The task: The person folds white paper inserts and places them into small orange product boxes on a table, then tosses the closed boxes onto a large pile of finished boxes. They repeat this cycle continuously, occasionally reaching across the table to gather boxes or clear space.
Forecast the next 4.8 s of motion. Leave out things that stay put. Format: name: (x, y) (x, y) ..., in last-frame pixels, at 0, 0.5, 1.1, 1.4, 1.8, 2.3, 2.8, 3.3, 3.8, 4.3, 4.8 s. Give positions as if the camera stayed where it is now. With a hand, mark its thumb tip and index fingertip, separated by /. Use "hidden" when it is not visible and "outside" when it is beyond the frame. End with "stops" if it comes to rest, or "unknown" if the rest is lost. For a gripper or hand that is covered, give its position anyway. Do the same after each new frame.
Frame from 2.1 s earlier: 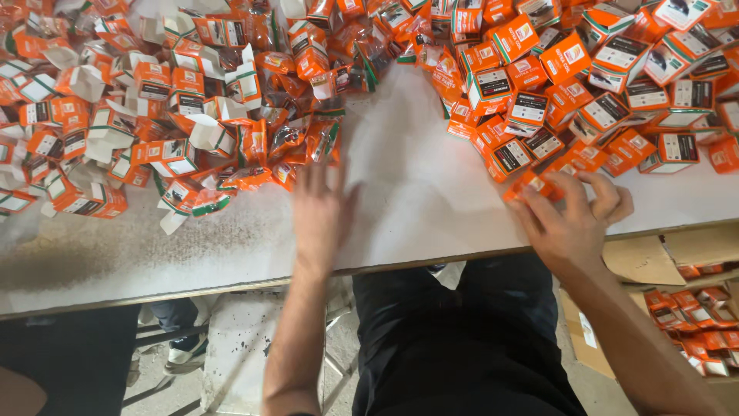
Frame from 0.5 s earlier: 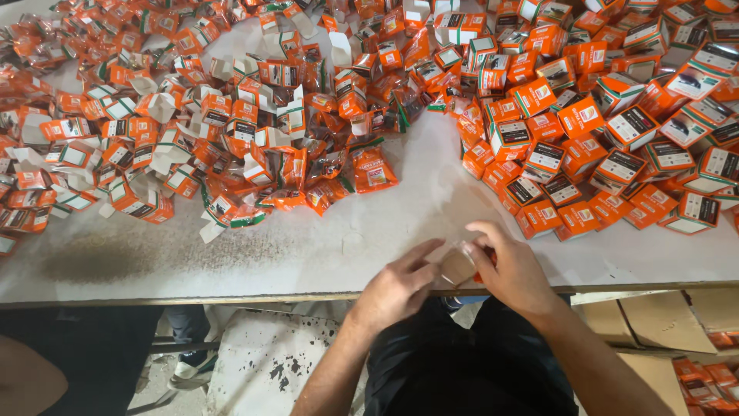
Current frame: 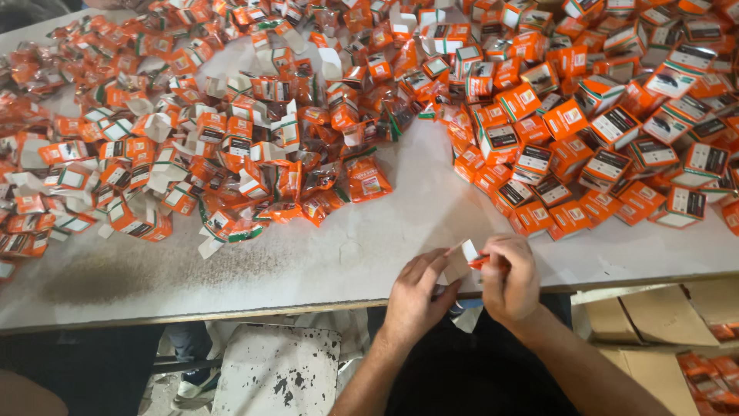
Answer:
small orange box: (457, 263) (449, 266) (454, 262) (458, 255) (460, 258) (452, 256) (458, 268) (457, 264) (503, 223) stops
orange plastic packet: (480, 261) (457, 260) (454, 260) (462, 253) (462, 258) hidden hidden hidden hidden hidden hidden
small orange box: hidden (254, 179) (254, 179) (254, 179) (254, 179) (254, 179) (254, 179) (254, 179) (254, 179) (262, 178) (417, 262)
orange plastic packet: (366, 178) (366, 178) (366, 178) (366, 178) (366, 178) (366, 178) (366, 178) (366, 178) (366, 178) (367, 207) (467, 267)
left hand: (456, 284)/(446, 255) (453, 291)/(447, 255) (454, 285)/(444, 260) (451, 285)/(455, 262) (450, 283)/(452, 263) (455, 285)/(452, 263) (452, 283)/(441, 268) (451, 288)/(449, 271) (329, 223)/(326, 205) (278, 183)/(264, 173) (441, 280)/(415, 249)
right hand: (482, 256)/(488, 241) (464, 288)/(461, 272) (463, 283)/(460, 258) (467, 278)/(460, 256) (467, 274)/(472, 243) (462, 278)/(456, 260) (473, 272)/(454, 259) (466, 285)/(460, 269) (500, 242)/(505, 225) (363, 203)/(372, 180) (471, 264)/(456, 236)

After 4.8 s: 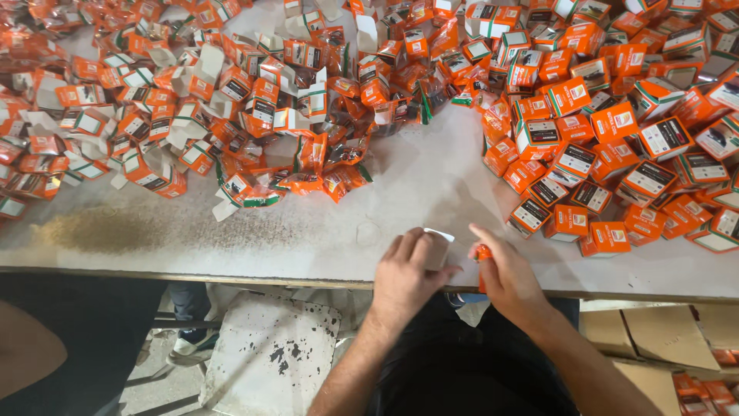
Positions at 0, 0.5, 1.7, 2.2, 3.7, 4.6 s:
small orange box: (434, 250) (466, 266) (460, 247) (471, 250) (465, 259) (467, 261)
left hand: (455, 270)/(432, 237) (452, 283)/(458, 260) (461, 277)/(459, 232) (471, 273)/(466, 241) (456, 272)/(446, 250) (463, 279)/(456, 265)
right hand: (485, 258)/(475, 229) (481, 254)/(487, 235) (486, 274)/(469, 247) (478, 254)/(480, 241) (477, 275)/(466, 250) (472, 285)/(465, 259)

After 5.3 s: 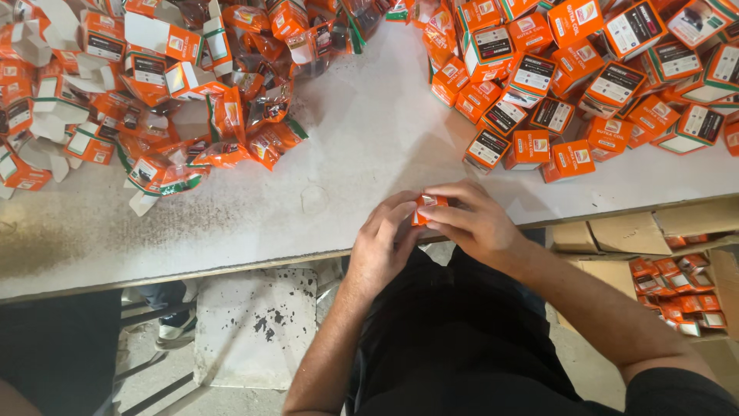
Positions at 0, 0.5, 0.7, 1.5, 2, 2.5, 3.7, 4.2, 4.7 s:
small orange box: (193, 82) (193, 82) (193, 82) (179, 48) (205, 47) (250, 185) (409, 200) (407, 190) (405, 194)
orange plastic packet: (268, 106) (268, 106) (268, 106) (268, 106) (273, 108) (283, 102) (447, 192) (447, 202) (430, 200)
left hand: (422, 228)/(411, 203) (420, 231)/(411, 205) (421, 231)/(409, 195) (193, 33)/(163, 5) (210, 71)/(178, 36) (255, 204)/(249, 190) (381, 230)/(397, 203) (414, 211)/(393, 184) (413, 215)/(403, 186)
right hand: (433, 224)/(423, 209) (430, 242)/(416, 216) (438, 234)/(431, 207) (536, 130)/(552, 110) (287, 99)/(292, 88) (321, 96)/(295, 72) (429, 184)/(431, 164) (444, 225)/(445, 192) (420, 217)/(398, 191)

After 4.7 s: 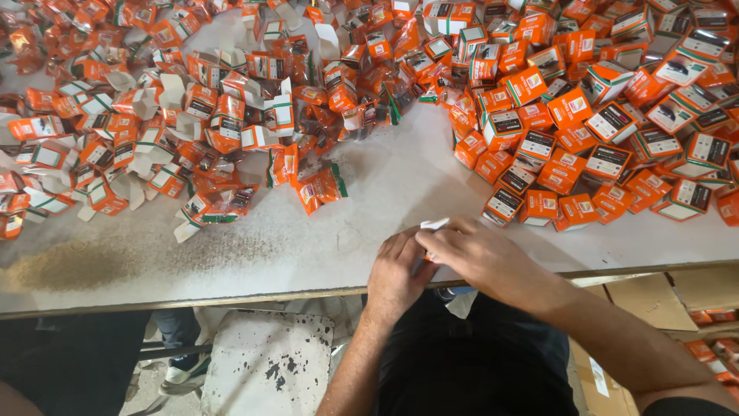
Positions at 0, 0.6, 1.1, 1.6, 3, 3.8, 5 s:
small orange box: (430, 240) (432, 236) (433, 237) (431, 241) (606, 58) hidden hidden
orange plastic packet: (451, 248) (434, 245) (440, 243) hidden hidden hidden hidden
orange plastic packet: (321, 187) (321, 187) (321, 187) (321, 187) (321, 187) (321, 187) (419, 223)
bunch of open orange boxes: hidden hidden hidden hidden (216, 81) (229, 115) (303, 152)
left hand: (435, 263)/(428, 234) (435, 267)/(427, 244) (432, 263)/(434, 243) (432, 265)/(432, 246) (189, 109)/(151, 85) (211, 81)/(184, 68) (337, 224)/(311, 183)
right hand: (443, 261)/(424, 236) (440, 242)/(440, 235) (441, 242)/(435, 226) (435, 247)/(441, 236) (605, 81)/(609, 55) (219, 87)/(234, 78) (417, 231)/(415, 195)

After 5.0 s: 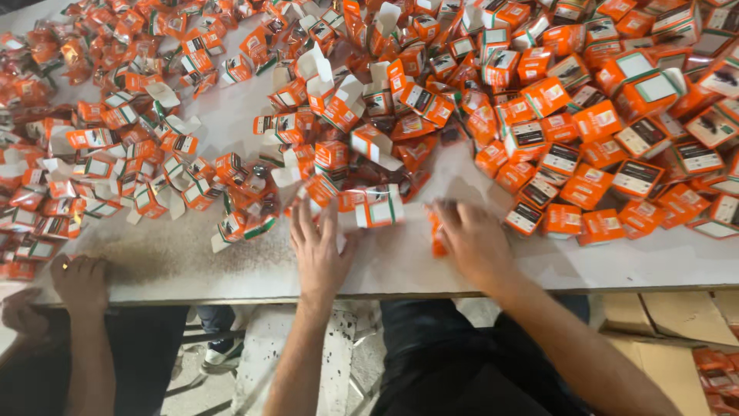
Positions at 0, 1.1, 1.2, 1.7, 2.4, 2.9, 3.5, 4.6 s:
small orange box: (379, 210) (379, 210) (379, 210) (326, 238) (459, 247) (452, 251) (448, 256) (442, 254)
orange plastic packet: (438, 231) hidden hidden hidden (483, 260) hidden hidden (441, 260)
left hand: (357, 229)/(333, 192) (305, 268)/(311, 255) (334, 263)/(331, 243) (319, 265)/(322, 231) (446, 281)/(447, 259) (426, 269)/(435, 250) (451, 280)/(430, 269) (449, 276)/(425, 243)
right hand: (436, 237)/(435, 201) (476, 264)/(465, 248) (473, 264)/(469, 247) (480, 267)/(459, 244) (470, 251)/(469, 240) (469, 246)/(469, 238) (467, 252)/(460, 237) (452, 279)/(449, 249)

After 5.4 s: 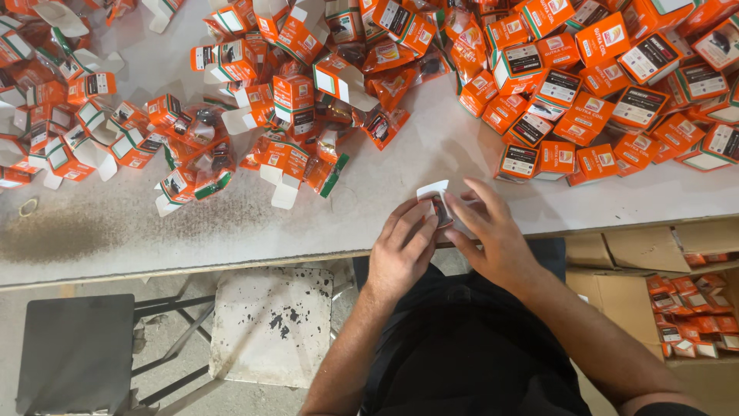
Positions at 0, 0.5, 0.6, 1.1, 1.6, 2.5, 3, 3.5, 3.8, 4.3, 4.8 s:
small orange box: (435, 208) (439, 220) (439, 222) (437, 217) (475, 130) hidden hidden hidden hidden hidden hidden
small orange box: (278, 159) (278, 159) (278, 159) (278, 159) (278, 159) (395, 207) (431, 219) (431, 215) (423, 203) (430, 207) (432, 189)
orange plastic packet: (385, 127) (385, 127) (385, 127) (385, 127) (385, 127) (453, 219) (473, 214) (477, 199) (428, 196) (430, 194) (432, 192)
left hand: (434, 235)/(437, 214) (442, 237)/(424, 223) (437, 235)/(419, 218) (440, 238)/(436, 227) (285, 198)/(275, 164) (383, 215)/(379, 207) (417, 217)/(405, 218) (439, 235)/(422, 203) (428, 234)/(417, 193) (442, 234)/(429, 200) (434, 228)/(416, 204)
right hand: (447, 235)/(447, 198) (447, 233)/(445, 205) (447, 243)/(439, 217) (447, 245)/(441, 224) (439, 155)/(444, 125) (459, 227)/(449, 214) (450, 205)/(456, 192) (464, 210)/(475, 184) (437, 237)/(431, 206) (452, 228)/(437, 202) (446, 206)/(433, 195)

